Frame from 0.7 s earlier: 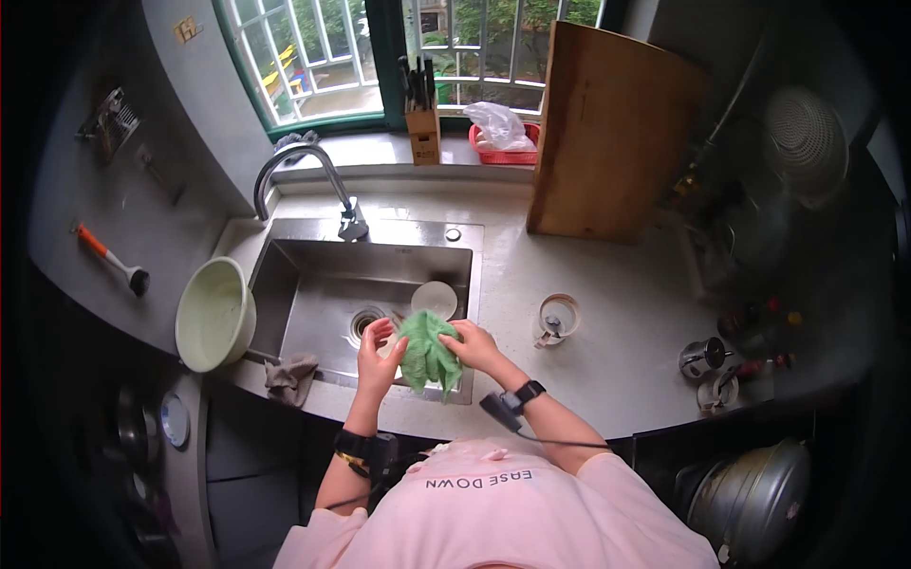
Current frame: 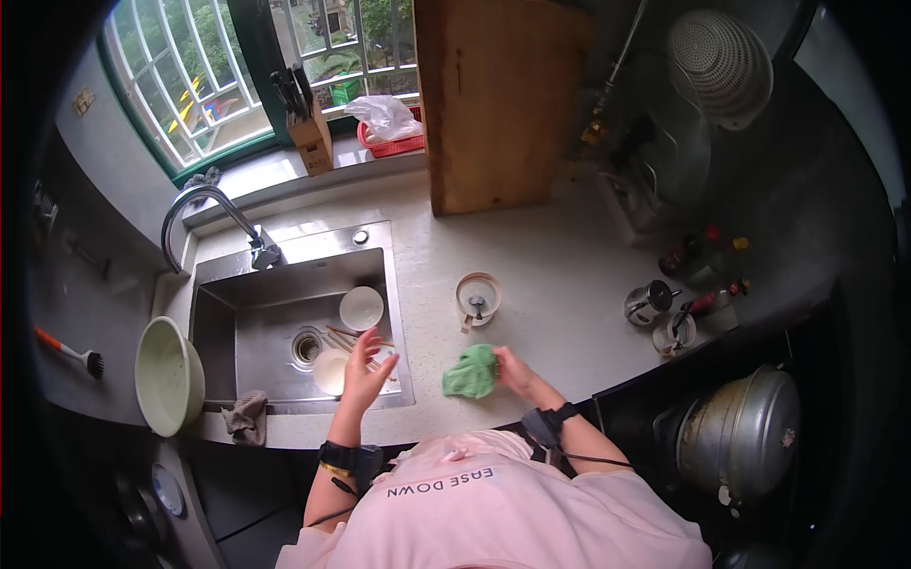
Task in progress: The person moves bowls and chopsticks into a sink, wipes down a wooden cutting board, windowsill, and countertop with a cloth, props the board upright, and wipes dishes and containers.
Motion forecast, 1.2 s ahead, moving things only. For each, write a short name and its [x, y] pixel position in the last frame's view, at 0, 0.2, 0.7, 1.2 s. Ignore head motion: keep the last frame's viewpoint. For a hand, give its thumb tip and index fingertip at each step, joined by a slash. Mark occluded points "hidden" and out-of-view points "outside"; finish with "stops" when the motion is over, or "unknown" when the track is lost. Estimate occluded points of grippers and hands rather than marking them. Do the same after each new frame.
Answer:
green cloth: [471, 373] [516, 354] [515, 295] [506, 306]
left hand: [397, 360]/[373, 329] [448, 353]/[420, 313] [481, 319]/[464, 264] [485, 318]/[461, 275]
right hand: [492, 348]/[473, 353] [539, 342]/[524, 336] [522, 283]/[519, 274] [505, 306]/[503, 299]

